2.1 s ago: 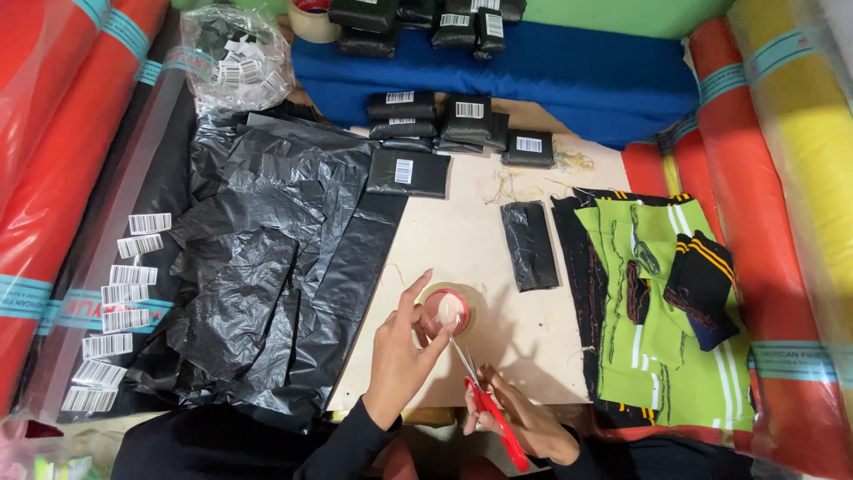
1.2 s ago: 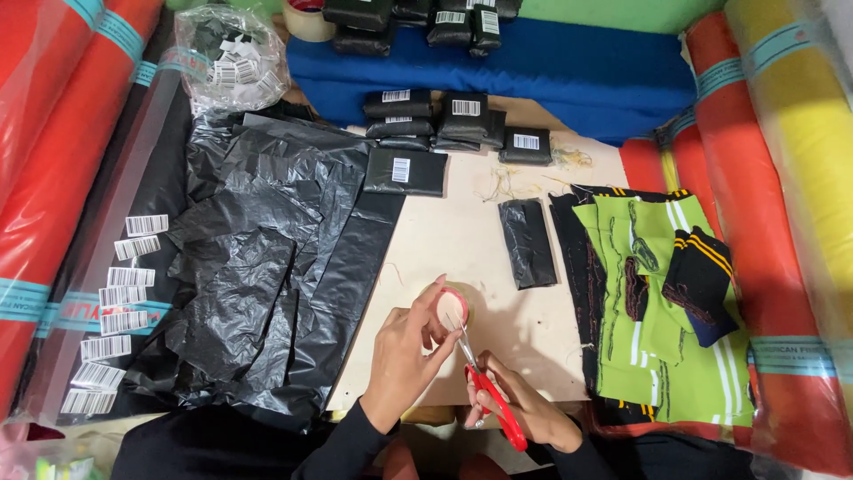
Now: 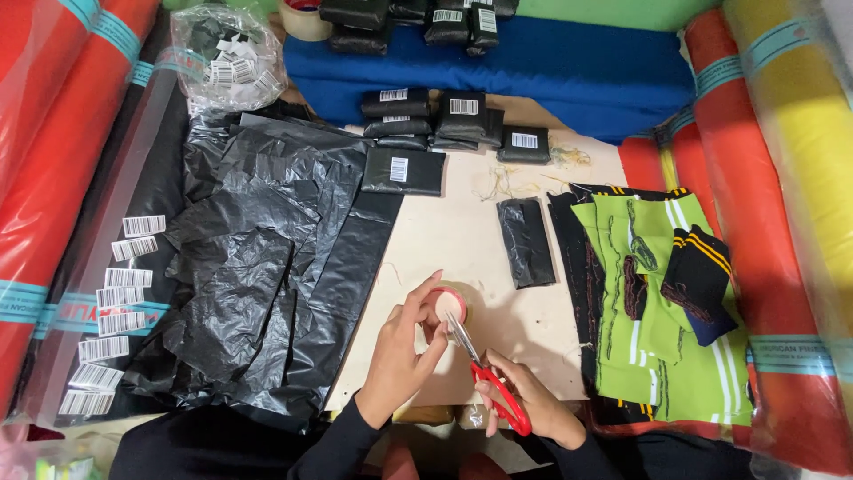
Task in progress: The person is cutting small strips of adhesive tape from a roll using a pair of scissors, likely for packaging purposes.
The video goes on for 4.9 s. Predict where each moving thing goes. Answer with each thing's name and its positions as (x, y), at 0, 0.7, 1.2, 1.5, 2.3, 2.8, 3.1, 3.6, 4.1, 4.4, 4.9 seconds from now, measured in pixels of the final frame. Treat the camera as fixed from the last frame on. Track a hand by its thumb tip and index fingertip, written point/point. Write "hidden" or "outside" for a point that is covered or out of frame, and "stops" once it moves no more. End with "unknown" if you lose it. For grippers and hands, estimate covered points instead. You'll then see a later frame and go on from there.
red-handled scissors: (485, 373) (494, 358) (486, 369) (484, 371) (512, 361) stops
clear tape strip: hidden hidden (442, 322) (440, 328) (440, 303) (451, 317) (457, 319) (475, 328) (475, 295) (470, 291) (468, 294)
left hand: (446, 327)/(439, 274) (439, 328)/(439, 277) (444, 330)/(441, 326) (445, 325)/(442, 336) (422, 307)/(437, 310) (439, 320)/(454, 326) (436, 314)/(444, 318) (423, 309)/(417, 287) (419, 322)/(400, 293) stops
right hand: (474, 380)/(472, 382) (486, 365)/(477, 365) (477, 393)/(497, 381) (476, 397)/(497, 381) (522, 362)/(521, 343) (470, 322)/(464, 312) (476, 317)/(469, 321) (480, 335)/(498, 303) (483, 297)/(487, 300) (470, 294)/(479, 300) (471, 299)/(476, 300)

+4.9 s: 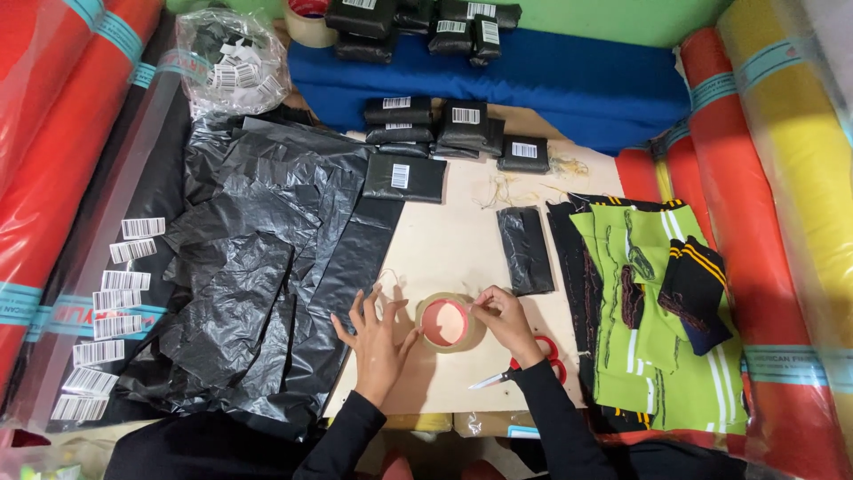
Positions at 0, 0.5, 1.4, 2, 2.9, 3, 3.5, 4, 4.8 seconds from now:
red-handled scissors: (517, 371) (517, 371) (517, 371) (517, 371) (516, 373) (515, 377) (531, 383) (503, 382) (499, 370)
left hand: (419, 326)/(403, 304) (419, 312)/(409, 277) (449, 336)/(455, 286) (453, 329)/(441, 272) (419, 290)/(403, 240) (420, 286)/(407, 239) (431, 301)/(413, 240) (454, 330)/(452, 259) (461, 332)/(460, 264)
right hand: (471, 306)/(476, 307) (471, 310)/(484, 297) (475, 305)/(472, 307) (475, 304)/(473, 309) (540, 383)/(535, 364) (537, 386)/(535, 372) (519, 393)/(523, 373) (487, 404)/(480, 389) (489, 381)/(484, 389)

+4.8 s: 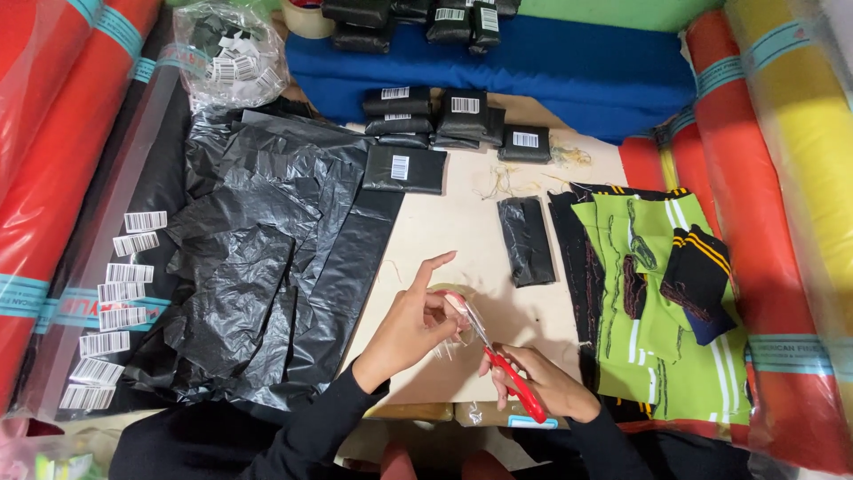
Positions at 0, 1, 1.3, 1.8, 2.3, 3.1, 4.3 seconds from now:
red-handled scissors: (496, 360) (504, 342) (493, 346) (493, 356) (512, 358) stops
clear tape strip: hidden (447, 304) (451, 308) (454, 303) (455, 296) (467, 308) (473, 292)
left hand: (458, 322)/(458, 254) (441, 296)/(450, 306) (451, 308)/(459, 309) (439, 300)/(449, 302) (427, 290)/(444, 296) (449, 310)/(466, 307) (410, 301)/(404, 278)
right hand: (488, 371)/(483, 379) (485, 360)/(504, 354) (488, 362)/(502, 342) (493, 392)/(505, 345) (521, 375)/(520, 344) (480, 309)/(473, 313) (474, 296)/(481, 298)

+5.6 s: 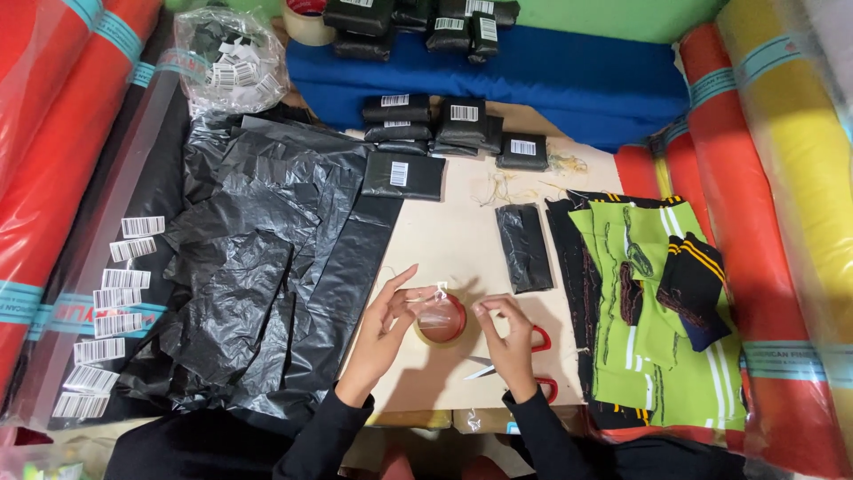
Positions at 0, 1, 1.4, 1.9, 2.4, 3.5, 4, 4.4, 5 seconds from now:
clear tape strip: (439, 300) (447, 319) (451, 318) (454, 303) (447, 309) (440, 315) (452, 307) stops
left hand: (413, 312)/(416, 263) (416, 288)/(422, 264) (425, 288)/(426, 263) (431, 306)/(420, 243) (429, 317)/(425, 249) (411, 283)/(422, 271) (415, 299)/(426, 300) (448, 314)/(446, 311) (453, 319)/(452, 324)
right hand: (477, 307)/(473, 307) (465, 327)/(464, 328) (469, 330)/(468, 330) (482, 309)/(479, 293) (453, 310)/(455, 288) (454, 311)/(452, 309) (470, 304)/(466, 303) (462, 300)/(466, 298) (461, 291)/(461, 297)

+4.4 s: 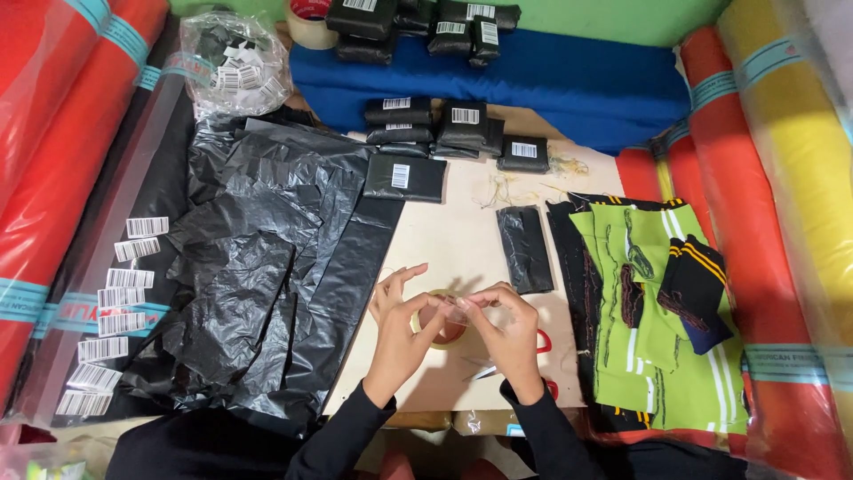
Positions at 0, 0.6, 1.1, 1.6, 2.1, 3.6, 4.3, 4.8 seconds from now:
clear tape strip: (456, 309) (455, 303) (451, 308) (447, 311) (446, 313) (446, 316) (461, 294) (498, 289)
left hand: (448, 314)/(447, 312) (453, 319)/(452, 324) (449, 322)/(450, 326) (446, 328)/(445, 336) (442, 332)/(439, 342) (442, 343)/(441, 352) (467, 358)/(460, 366) (453, 323)/(448, 297)
right hand: (463, 301)/(466, 298) (461, 292)/(461, 297) (456, 291)/(456, 298) (452, 291)/(451, 296) (447, 290)/(448, 299) (443, 290)/(443, 297) (461, 287)/(463, 289) (503, 278)/(505, 279)

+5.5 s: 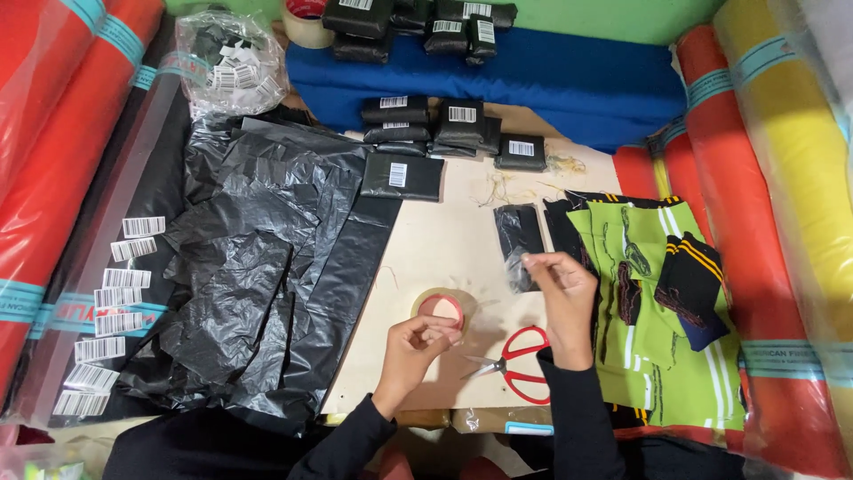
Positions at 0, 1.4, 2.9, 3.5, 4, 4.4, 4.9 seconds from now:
clear tape strip: (517, 269) (444, 315) (454, 295) (463, 311) (466, 313) (465, 309) (461, 306)
left hand: (455, 341)/(456, 320) (438, 309)/(444, 314) (429, 311)/(435, 316) (445, 319)/(447, 332) (445, 318)/(447, 331) stops
right hand: (523, 260)/(524, 260) (516, 305)/(511, 297) (500, 403)/(487, 370) (485, 388)/(471, 369) (487, 368)/(473, 368) (488, 367)/(480, 373) (492, 370)/(485, 378)

